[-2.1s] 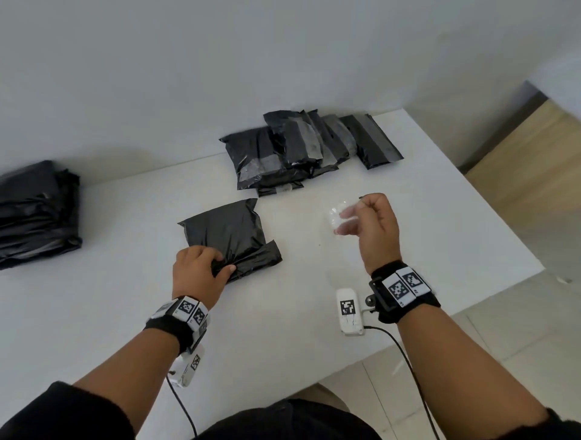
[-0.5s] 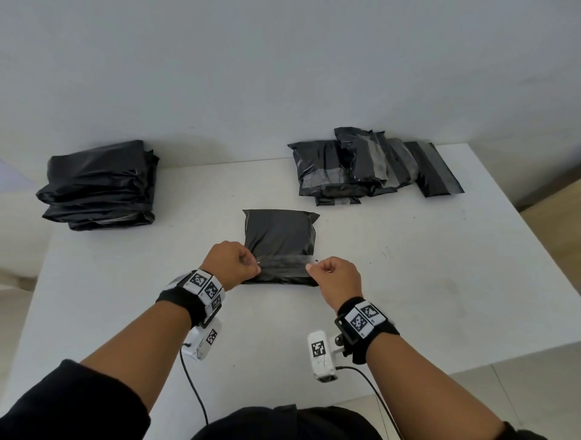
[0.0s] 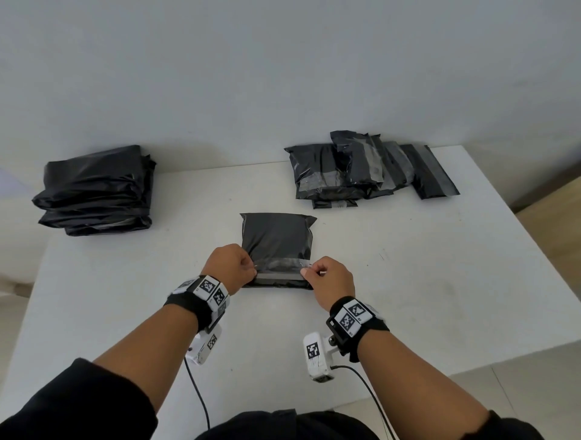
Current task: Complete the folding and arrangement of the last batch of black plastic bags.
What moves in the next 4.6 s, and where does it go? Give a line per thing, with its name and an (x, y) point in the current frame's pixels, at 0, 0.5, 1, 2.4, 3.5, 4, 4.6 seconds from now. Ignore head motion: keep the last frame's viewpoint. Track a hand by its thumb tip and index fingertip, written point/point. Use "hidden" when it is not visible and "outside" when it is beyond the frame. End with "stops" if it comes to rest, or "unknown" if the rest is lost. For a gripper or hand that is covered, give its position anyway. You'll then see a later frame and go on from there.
black plastic bag: (278, 249) (276, 250) (277, 252) (277, 265) stops
clear tape strip: (280, 269) (271, 271) (275, 274) (273, 282) (272, 280) (277, 280) (282, 279)
left hand: (253, 269)/(249, 270) (244, 282)/(233, 272) (239, 278)/(234, 280) (238, 277)/(224, 284) (257, 273)/(242, 273) (253, 269)/(237, 274) (231, 274)/(225, 294)
right hand: (305, 267)/(311, 274) (303, 275)/(312, 271) (309, 278)/(314, 281) (308, 280)/(314, 289) (286, 269)/(301, 279) (312, 267)/(314, 273) (304, 271)/(313, 262)

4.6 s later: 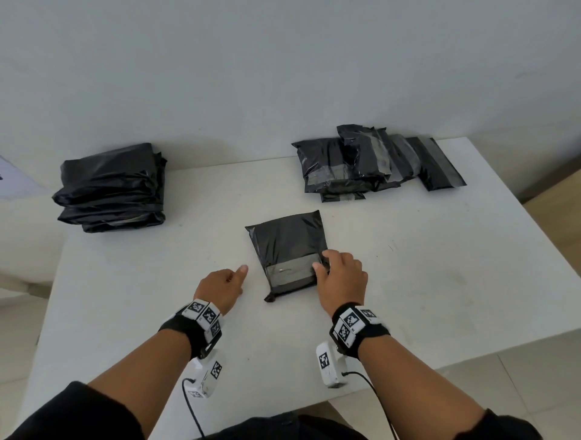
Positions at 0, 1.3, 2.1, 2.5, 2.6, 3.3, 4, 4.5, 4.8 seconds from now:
black plastic bag: (290, 253) (279, 221) (280, 177) stops
clear tape strip: (293, 270) hidden (283, 189) stops
black plastic bag: (108, 171) (108, 171) (108, 171) (108, 171) (108, 171) (115, 169) (233, 265) (253, 297) (260, 289)
left hand: (245, 266)/(239, 287) (224, 252)/(221, 240) (240, 258)/(232, 234) (240, 259)/(232, 235) (235, 254)/(229, 239) (100, 178)/(111, 168) (230, 274)/(238, 260) (255, 292)/(253, 266) (248, 289)/(244, 261)
right hand: (316, 262)/(324, 254) (258, 240)/(284, 230) (262, 210)/(278, 187) (261, 209)/(274, 183) (253, 214)/(262, 192) (232, 256)/(238, 236) (254, 262)/(265, 246) (294, 280)/(269, 277) (320, 281)/(307, 279)

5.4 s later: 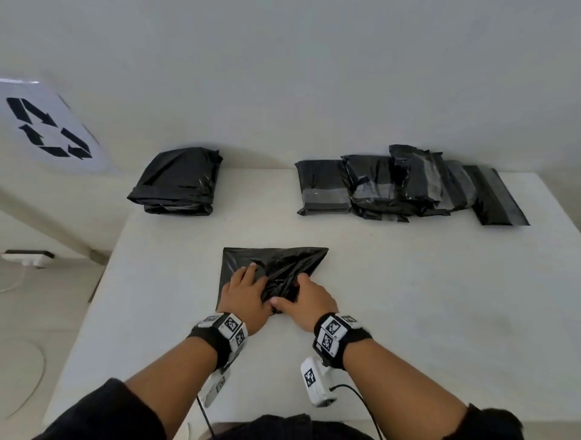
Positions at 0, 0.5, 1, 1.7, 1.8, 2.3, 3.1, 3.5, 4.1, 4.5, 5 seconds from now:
black plastic bag: (269, 275) (262, 264) (267, 264) (256, 285) (249, 285) (250, 292) (242, 292) (237, 305) (238, 306) (241, 294) (238, 289)
left hand: (273, 297)/(265, 271) (265, 298)/(252, 261) (252, 300)/(254, 263) (229, 281)/(225, 282) (230, 281)/(232, 265) (209, 250)/(198, 242) (221, 270)/(214, 263) (207, 296)/(204, 283) (192, 284)/(198, 280) (186, 283)/(183, 282) (222, 309)/(220, 273)
right hand: (272, 298)/(295, 293) (285, 291)/(301, 280) (332, 283)/(329, 288) (272, 312)/(272, 307) (256, 319)/(256, 318) (254, 279)/(251, 258) (252, 278)/(268, 277) (260, 251)/(266, 236) (259, 241)/(263, 244) (270, 228)/(276, 240) (254, 260)/(263, 249)

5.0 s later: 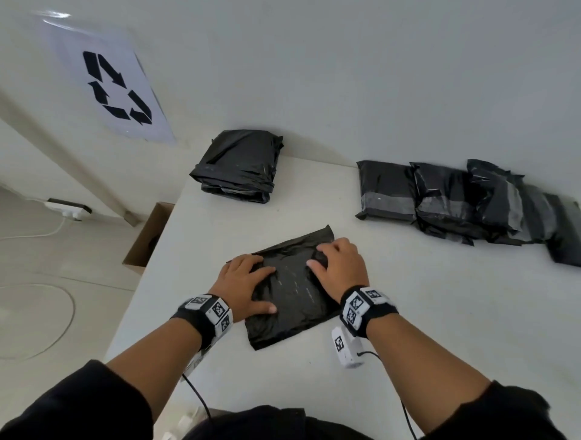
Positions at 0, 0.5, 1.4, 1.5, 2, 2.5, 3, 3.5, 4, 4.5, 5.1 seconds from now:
black plastic bag: (290, 287) (289, 285) (303, 277) (303, 277) (306, 276) (306, 274) (305, 278) (306, 278) (308, 281) (309, 282) (311, 293)
left hand: (276, 307)/(272, 267) (276, 318)/(261, 276) (281, 339)/(283, 321) (276, 339)/(279, 322) (263, 320)/(266, 320) (258, 325)/(266, 319) (257, 337)/(264, 333) (266, 306)/(263, 303) (278, 335)/(270, 320) (272, 313)/(271, 311) (275, 303)/(269, 305)
right hand: (310, 261)/(319, 250) (310, 302)/(320, 267) (331, 310)/(329, 299) (329, 333)/(328, 322) (338, 348)/(337, 331) (347, 332)/(341, 327) (353, 334)/(344, 328) (349, 320)/(352, 316) (351, 317)/(347, 316) (358, 334)/(351, 328) (364, 304)/(362, 312)

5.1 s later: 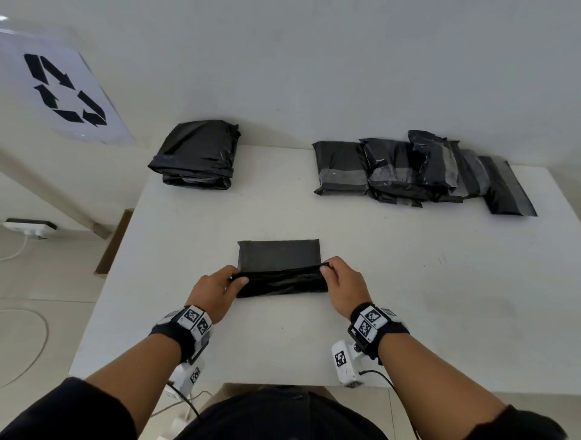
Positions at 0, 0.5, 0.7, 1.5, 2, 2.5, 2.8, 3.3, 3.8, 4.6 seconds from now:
left hand: (243, 277)/(238, 280) (245, 258)/(234, 271) (249, 265)/(239, 270) (264, 279)/(266, 258) (259, 280)/(243, 252) (248, 274)/(240, 249) (270, 264)/(264, 248) (373, 284)/(378, 266) (425, 304)/(423, 267) (426, 317)/(418, 271)
right hand: (325, 267)/(325, 274) (325, 258)/(327, 268) (327, 258)/(330, 269) (311, 253)/(313, 242) (294, 276)/(317, 247) (305, 278)/(318, 254) (331, 274)/(337, 264) (427, 301)/(430, 294) (506, 310)/(525, 309) (510, 296)/(505, 294)

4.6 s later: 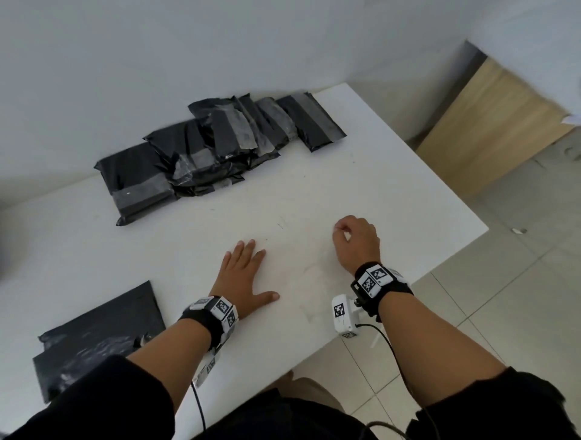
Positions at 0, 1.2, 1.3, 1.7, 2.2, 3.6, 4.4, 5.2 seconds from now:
clear tape strip: hidden (173, 274) (152, 279) (85, 326) (89, 327) (99, 323) (97, 324) (91, 327)
left hand: (279, 293)/(262, 248) (146, 304)/(158, 288) (125, 318)/(128, 299) (19, 340)/(3, 324) (35, 355)/(17, 344) (94, 357)/(95, 317) (133, 360)/(118, 311) (88, 383)/(53, 341)
right hand: (338, 231)/(334, 231) (199, 243)/(194, 245) (185, 248)/(179, 252) (142, 284)/(145, 286) (142, 292)/(142, 296) (121, 337)/(139, 297) (130, 338)/(138, 301) (120, 345)/(131, 303)

